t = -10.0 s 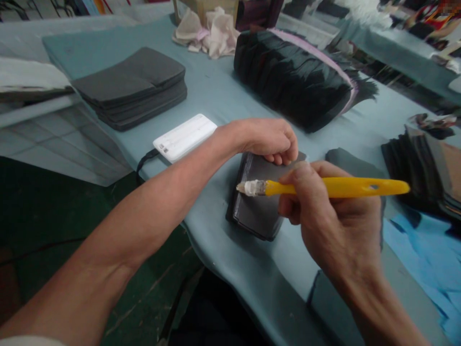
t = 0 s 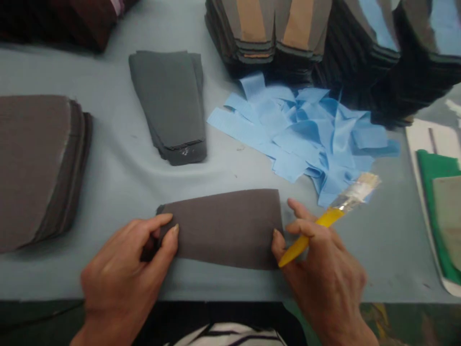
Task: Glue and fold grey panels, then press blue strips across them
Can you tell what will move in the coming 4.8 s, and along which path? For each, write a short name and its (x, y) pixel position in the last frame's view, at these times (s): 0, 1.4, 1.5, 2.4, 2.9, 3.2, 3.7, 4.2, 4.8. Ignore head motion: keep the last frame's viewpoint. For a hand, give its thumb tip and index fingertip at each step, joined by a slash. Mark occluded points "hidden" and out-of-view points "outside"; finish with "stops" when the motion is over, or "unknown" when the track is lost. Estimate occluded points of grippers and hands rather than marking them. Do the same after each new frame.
yellow-handled glue brush: (330, 218) (305, 223) (304, 223) (303, 223) (305, 230) (240, 215) (281, 206) (292, 208) (295, 208)
tapered brown-grey panel: (227, 228) (226, 238) (225, 239) (224, 235) (223, 232) (222, 231) (223, 230) (230, 232) (234, 235)
right hand: (284, 228)/(286, 231) (274, 240)/(272, 243) (274, 239)/(272, 242) (275, 237)/(271, 244) (261, 236)/(265, 248) (212, 227)/(212, 224) (248, 223)/(252, 217) (259, 226)/(264, 217) (258, 228)/(265, 216)

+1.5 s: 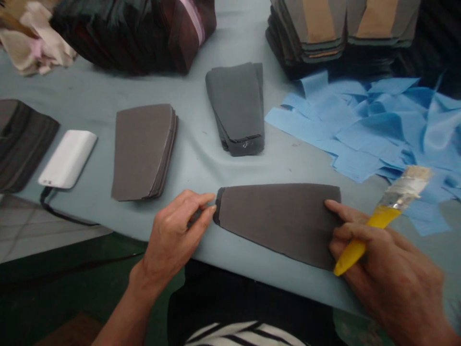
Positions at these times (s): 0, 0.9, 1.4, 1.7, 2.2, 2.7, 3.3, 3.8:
yellow-handled glue brush: (382, 219) (380, 220) (387, 221) (303, 198) (350, 198) (366, 200) (369, 201) (375, 201)
tapered brown-grey panel: (282, 221) (279, 218) (280, 214) (281, 212) (277, 215) (284, 218) (288, 222) (289, 223)
left hand: (208, 207)/(214, 200) (281, 228)/(283, 193) (290, 223)/(279, 189) (281, 221)/(283, 187) (282, 221)/(277, 187) (280, 226)/(268, 185) stops
right hand: (337, 232)/(334, 236) (337, 232)/(332, 237) (324, 223)/(331, 232) (272, 206)/(274, 202) (305, 212)/(311, 206) (318, 218)/(326, 208) stops

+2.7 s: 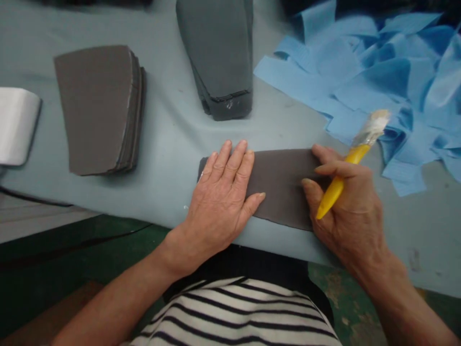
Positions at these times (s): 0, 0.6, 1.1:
yellow-handled glue brush: (353, 161) (356, 162) (362, 162)

